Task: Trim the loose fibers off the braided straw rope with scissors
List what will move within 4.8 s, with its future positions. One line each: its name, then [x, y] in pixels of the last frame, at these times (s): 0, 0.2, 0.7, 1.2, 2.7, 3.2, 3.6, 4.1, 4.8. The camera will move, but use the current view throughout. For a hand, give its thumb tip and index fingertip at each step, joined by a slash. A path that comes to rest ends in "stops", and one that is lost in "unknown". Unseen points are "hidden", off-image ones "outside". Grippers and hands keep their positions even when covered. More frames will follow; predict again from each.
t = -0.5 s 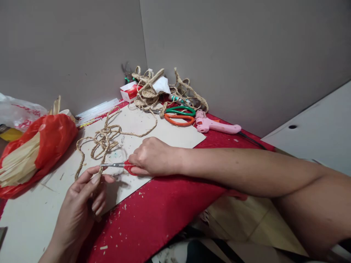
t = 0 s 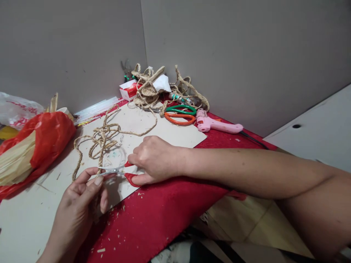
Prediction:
small red-handled scissors: [121, 171] [120, 173] [121, 162] [119, 169] [123, 148] [123, 134] [128, 122] [122, 127] [120, 171]
braided straw rope: [103, 139] [102, 139] [101, 139] [100, 141] [101, 140] [107, 140] [107, 138] [104, 139] [98, 144]
left hand: [107, 176]/[103, 174] [108, 177]/[102, 177] [102, 178]/[97, 172] [105, 177]/[100, 169] [109, 181]/[106, 167] [126, 188]/[122, 176] [122, 188]/[123, 203] [119, 181]/[123, 178] [100, 181]/[99, 170]
right hand: [130, 179]/[137, 164] [132, 180]/[138, 165] [132, 165]/[139, 161] [128, 178]/[134, 162] [117, 159]/[135, 164] [116, 141]/[110, 152] [117, 136]/[122, 143] [119, 136]/[115, 144] [132, 179]/[132, 164]

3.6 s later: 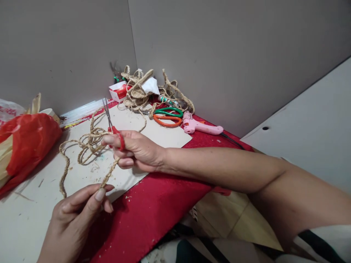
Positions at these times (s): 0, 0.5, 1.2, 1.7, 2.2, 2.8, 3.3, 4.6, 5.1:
small red-handled scissors: [112, 127] [107, 132] [107, 176] [108, 172] [111, 170] [109, 172] [101, 159] [106, 171] [106, 173]
braided straw rope: [92, 143] [88, 145] [83, 149] [86, 148] [85, 148] [85, 146] [86, 149] [83, 148] [83, 148]
left hand: [107, 194]/[109, 209] [104, 187]/[109, 184] [84, 188]/[84, 176] [87, 189]/[86, 189] [87, 189]/[90, 186] [88, 184]/[84, 180] [105, 190]/[100, 184] [91, 187]/[90, 180] [88, 185]/[85, 177]
right hand: [100, 141]/[106, 148] [102, 141]/[100, 149] [119, 184]/[120, 168] [117, 177]/[122, 162] [120, 173]/[128, 163] [118, 177]/[126, 165] [92, 177]/[111, 180] [113, 183]/[123, 174] [114, 180]/[122, 165]

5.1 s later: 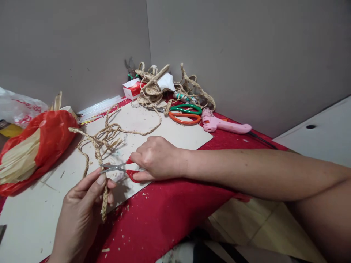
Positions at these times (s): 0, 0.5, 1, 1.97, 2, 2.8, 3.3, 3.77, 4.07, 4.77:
small red-handled scissors: [122, 168] [123, 167] [123, 167] [124, 162] [123, 160] [141, 117] [139, 114] [131, 151] [125, 172] [126, 171]
braided straw rope: [102, 142] [103, 141] [104, 140] [101, 141] [101, 141] [113, 138] [111, 139] [105, 137] [105, 139] hidden
left hand: [109, 178]/[104, 171] [108, 180]/[102, 174] [109, 179]/[103, 174] [109, 178]/[105, 171] [109, 179]/[105, 171] [136, 191]/[133, 188] [125, 184]/[129, 183] [101, 175]/[103, 169] [103, 177]/[102, 170] unknown
right hand: [131, 175]/[138, 160] [132, 174]/[139, 162] [134, 172]/[142, 164] [132, 170]/[143, 168] [130, 170]/[142, 169] [131, 113]/[137, 133] [131, 114]/[134, 129] [131, 161]/[143, 162] [136, 183]/[142, 168] [135, 179]/[140, 163]

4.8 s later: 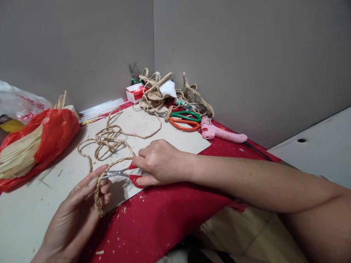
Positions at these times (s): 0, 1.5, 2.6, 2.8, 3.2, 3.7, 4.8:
small red-handled scissors: [125, 172] [128, 173] [127, 173] [126, 171] [127, 165] [126, 164] [131, 141]
right hand: [134, 181]/[139, 165] [140, 178]/[148, 170] [137, 179]/[144, 169] [136, 176]/[143, 170] [137, 175]/[142, 163] [135, 172]/[144, 166] [128, 158]/[133, 159]

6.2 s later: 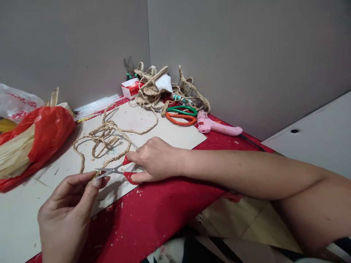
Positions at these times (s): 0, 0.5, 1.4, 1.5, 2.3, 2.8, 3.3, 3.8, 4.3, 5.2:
small red-handled scissors: [119, 170] [119, 167] [120, 166] [119, 166] [118, 165] [118, 161] [119, 165] [118, 166] stops
left hand: [101, 179]/[94, 176] [100, 176]/[91, 170] [97, 178]/[83, 169] [97, 178]/[82, 168] [96, 180]/[71, 165] [95, 176]/[73, 164] [97, 173]/[80, 162] stops
right hand: [128, 177]/[134, 161] [129, 173]/[135, 158] [129, 173]/[136, 157] [129, 174]/[136, 158] [129, 173]/[138, 164] [129, 169]/[138, 163] [130, 171]/[138, 162] [130, 172]/[138, 165] [127, 176]/[137, 164] [126, 177]/[136, 166]

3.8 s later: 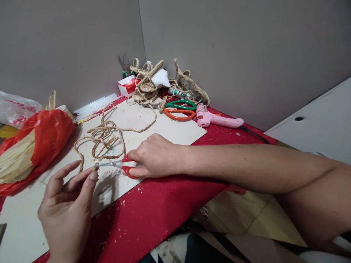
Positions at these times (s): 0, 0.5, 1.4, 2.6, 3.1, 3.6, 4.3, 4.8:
small red-handled scissors: [117, 165] [117, 166] [115, 166] [121, 130] [121, 135] [112, 155] [119, 164] [120, 163]
left hand: [95, 172]/[79, 164] [96, 173]/[79, 163] [97, 172]/[78, 163] [105, 181]/[104, 173] [101, 184]/[101, 189] [117, 188]/[123, 194] [100, 172]/[100, 171] [98, 173]/[98, 167]
right hand: [130, 171]/[138, 163] [127, 174]/[137, 163] [126, 176]/[136, 165] [113, 149]/[140, 147] [114, 156]/[140, 152] [117, 170]/[129, 167] [130, 172]/[140, 160] [132, 165]/[141, 163]

